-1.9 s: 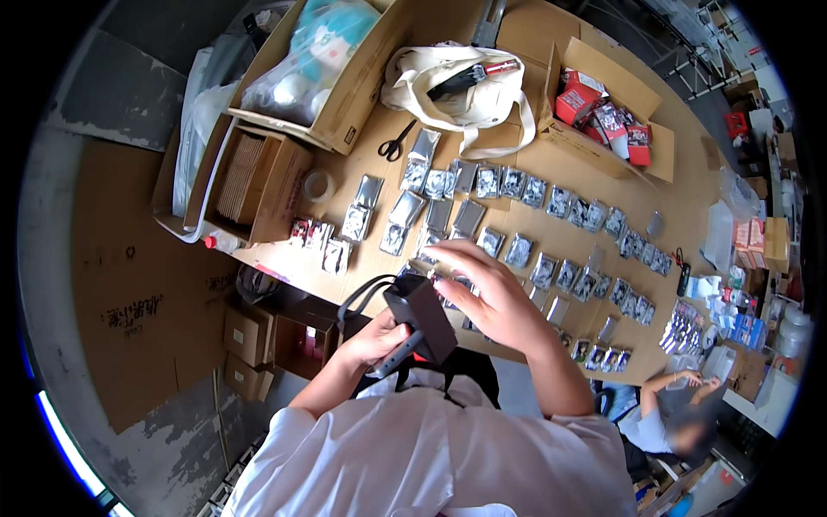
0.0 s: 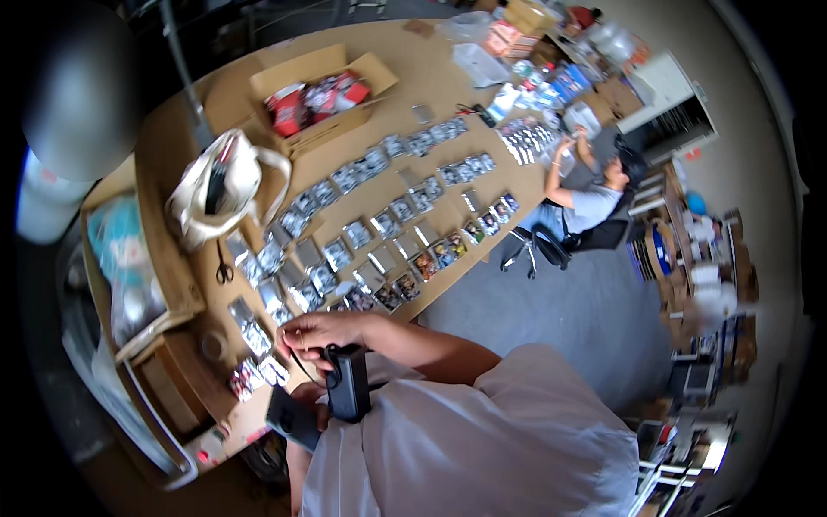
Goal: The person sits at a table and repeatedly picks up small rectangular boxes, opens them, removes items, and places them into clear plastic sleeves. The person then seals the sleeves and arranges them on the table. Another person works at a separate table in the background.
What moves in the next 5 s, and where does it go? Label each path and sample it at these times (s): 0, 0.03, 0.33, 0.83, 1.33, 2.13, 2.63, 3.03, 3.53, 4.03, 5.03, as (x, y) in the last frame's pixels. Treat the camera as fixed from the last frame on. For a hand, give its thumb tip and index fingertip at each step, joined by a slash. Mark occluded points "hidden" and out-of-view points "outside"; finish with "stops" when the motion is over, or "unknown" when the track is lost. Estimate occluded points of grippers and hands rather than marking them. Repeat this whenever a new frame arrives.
dark gray smartphone: (293, 417) (291, 414) (281, 377) (320, 355) (312, 363) (299, 371) (307, 356) (307, 354) (310, 350) (311, 339) (392, 299)
black power bank with cable: (348, 383) (350, 382) (368, 388) (382, 378) (378, 389) (351, 414) (359, 406) (358, 404) (358, 399) (363, 391) (388, 361)
left hand: (292, 401)/(309, 400) (285, 404)/(301, 402) (259, 362)/(286, 366) (303, 341)/(327, 333) (287, 365)/(310, 337) (269, 375)/(298, 344) (285, 364)/(301, 330) (286, 361)/(303, 326) (289, 352)/(307, 324) (300, 343)/(316, 320) (379, 360)/(342, 319)
right hand: (288, 344)/(294, 358) (290, 339)/(296, 355) (334, 320)/(339, 340) (379, 306)/(365, 324) (388, 322)/(365, 333) (389, 301)/(386, 348) (364, 365)/(386, 385) (368, 357)/(383, 382) (365, 355)/(382, 382) (364, 348)/(384, 376) (413, 310)/(378, 306)

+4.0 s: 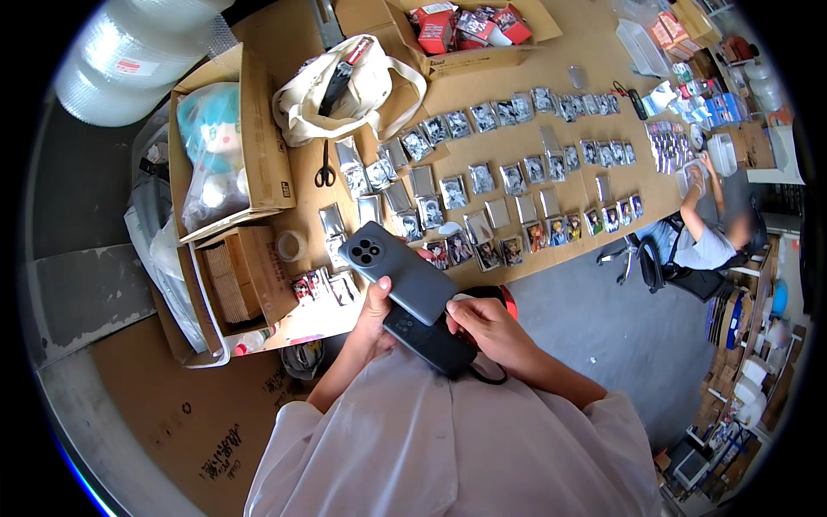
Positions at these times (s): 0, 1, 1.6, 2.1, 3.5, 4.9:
dark gray smartphone: (398, 271) (494, 255) (471, 223) (448, 156) hidden (448, 89)
black power bank with cable: (430, 340) (467, 321) (449, 256) (449, 175) hidden (452, 97)
left hand: (387, 278)/(409, 249) (458, 317)/(438, 261) (445, 248)/(421, 217) (440, 211)/(418, 193) (404, 296)/(381, 295) (344, 275)/(312, 291)
right hand: (450, 302)/(456, 334) (511, 279)/(476, 256) (477, 275)/(478, 219) (468, 188)/(447, 144) (557, 192)/(552, 179) (494, 301)/(487, 297)

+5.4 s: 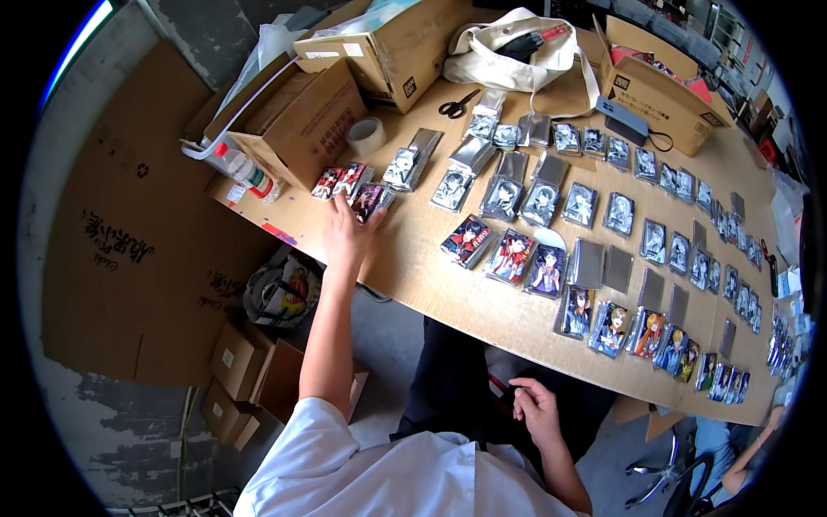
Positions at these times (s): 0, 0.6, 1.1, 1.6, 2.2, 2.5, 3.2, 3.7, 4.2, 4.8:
open cardboard carton of red boxes: (295, 381) (295, 381) (295, 381) (304, 392) (318, 390) (313, 391) stops
flat cardboard sheet: hidden hidden hidden (330, 406) (348, 402) (349, 405) (348, 399) (346, 401) (347, 398) (301, 405)
left hand: (383, 210)/(343, 189) (414, 234)/(393, 201) (317, 191)/(292, 163) (343, 405)/(321, 395) (339, 418)/(338, 411) (347, 421)/(344, 414) (332, 411)/(330, 410) (334, 412)/(331, 411) (334, 410)/(331, 409) (301, 426)/(301, 425)
right hand: (518, 392)/(510, 385) (551, 405)/(551, 393) (545, 389)/(542, 380) (433, 397)/(422, 386) (316, 425)/(307, 418) (318, 416)/(310, 410) (212, 348)/(188, 310) (211, 356)/(183, 312) (214, 349)/(189, 308) (347, 412)/(339, 399)

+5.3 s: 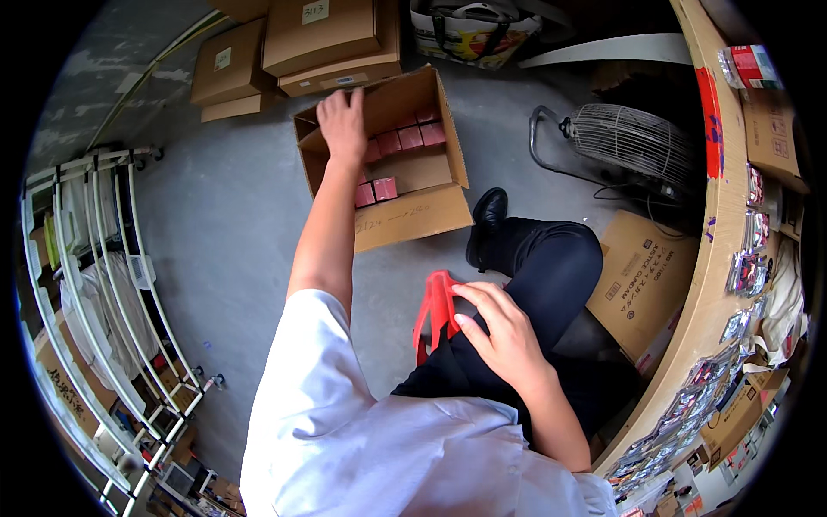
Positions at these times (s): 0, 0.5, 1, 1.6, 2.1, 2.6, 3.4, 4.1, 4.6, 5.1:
small red trading card box: (385, 189) (384, 185) (389, 167) (600, 401) (643, 471) (663, 441) (662, 437) (647, 480) (614, 497) (630, 489)
white oval box cutter: hidden hidden hidden hidden (687, 402) (687, 402) (697, 386) (620, 485) (611, 488) (606, 492)
left hand: (351, 106)/(356, 89) (399, 200)/(391, 178) (390, 177)/(392, 164) (551, 410)/(595, 326) (608, 471)/(660, 436) (631, 423)/(681, 398) (627, 422)/(678, 390) (657, 459)/(665, 421) (611, 486)/(633, 440) (597, 486)/(648, 441)
right hand: (461, 316)/(462, 289) (480, 309)/(480, 288) (487, 300)/(488, 281) (576, 416)/(634, 391) (617, 465)/(640, 467) (680, 421)/(680, 421) (694, 387)/(699, 387) (620, 479)/(629, 476) (611, 486)/(613, 481) (605, 491)/(610, 482)

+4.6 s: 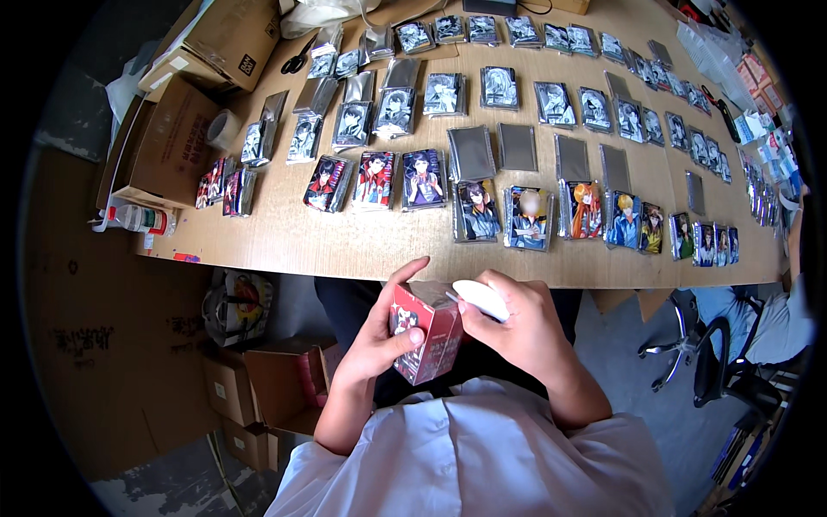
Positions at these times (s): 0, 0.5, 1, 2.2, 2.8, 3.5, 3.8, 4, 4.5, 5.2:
small red trading card box: (425, 332) (414, 303) (416, 322) (410, 330) (409, 310) (428, 319) (442, 334) (437, 327) (387, 303) (418, 331)
white oval box cutter: (481, 299) (489, 307) (491, 319) (486, 324) (474, 343) (481, 331) (498, 308) (511, 301) (532, 282) (566, 261)
left hand: (420, 329)/(419, 262) (434, 345)/(397, 250) (438, 363)/(399, 258) (396, 342)/(397, 276) (357, 274)/(395, 262) (378, 291)/(400, 274) (421, 309)/(422, 278) (433, 301)/(438, 268) (359, 258)/(411, 254) (377, 295)/(413, 267)
right hand: (462, 307)/(472, 294) (465, 320)/(465, 304) (463, 325)/(468, 324) (459, 339)/(462, 328) (450, 355)/(453, 342) (457, 323)/(466, 321) (479, 300)/(483, 308) (491, 293)/(495, 304) (522, 288)/(539, 290) (548, 308)/(556, 290)

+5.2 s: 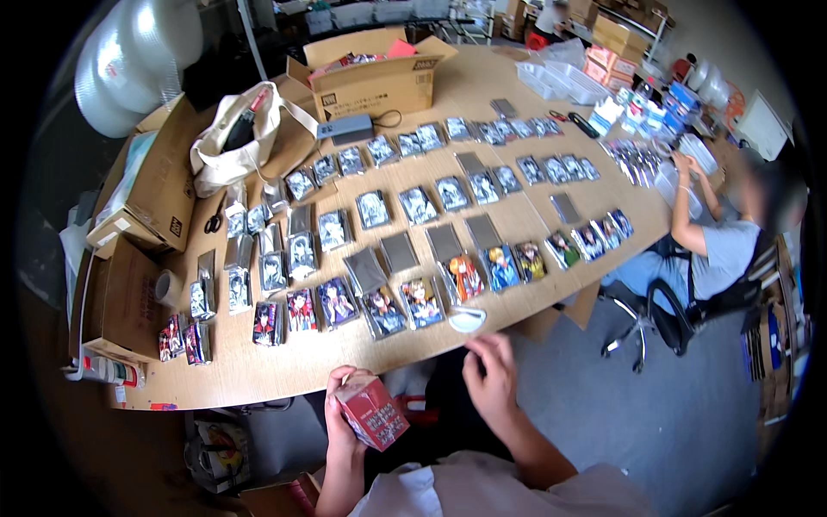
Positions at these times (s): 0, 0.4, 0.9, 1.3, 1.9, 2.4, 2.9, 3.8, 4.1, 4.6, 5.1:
small red trading card box: (372, 412) (390, 401) (376, 410) (396, 392) (357, 401) (368, 389) (390, 417) (324, 403) (339, 394) (370, 408) (411, 449)
left hand: (331, 393)/(352, 368) (398, 397)/(371, 372) (346, 406)/(344, 376) (408, 418)/(370, 366) (376, 419)/(317, 405) (387, 415)/(325, 400) (427, 447)/(375, 387) (293, 419)/(304, 390) (318, 417)/(322, 380) (343, 435)/(347, 382) (373, 435)/(400, 406)
right hand: (469, 360)/(467, 344) (414, 402)/(406, 375) (412, 395)/(399, 391) (424, 361)/(416, 360) (398, 354)/(391, 363) (441, 344)/(428, 355) (401, 360)/(393, 372) (376, 450)/(382, 447) (379, 433)/(390, 429) (426, 384)/(421, 399) (417, 382)/(413, 384)

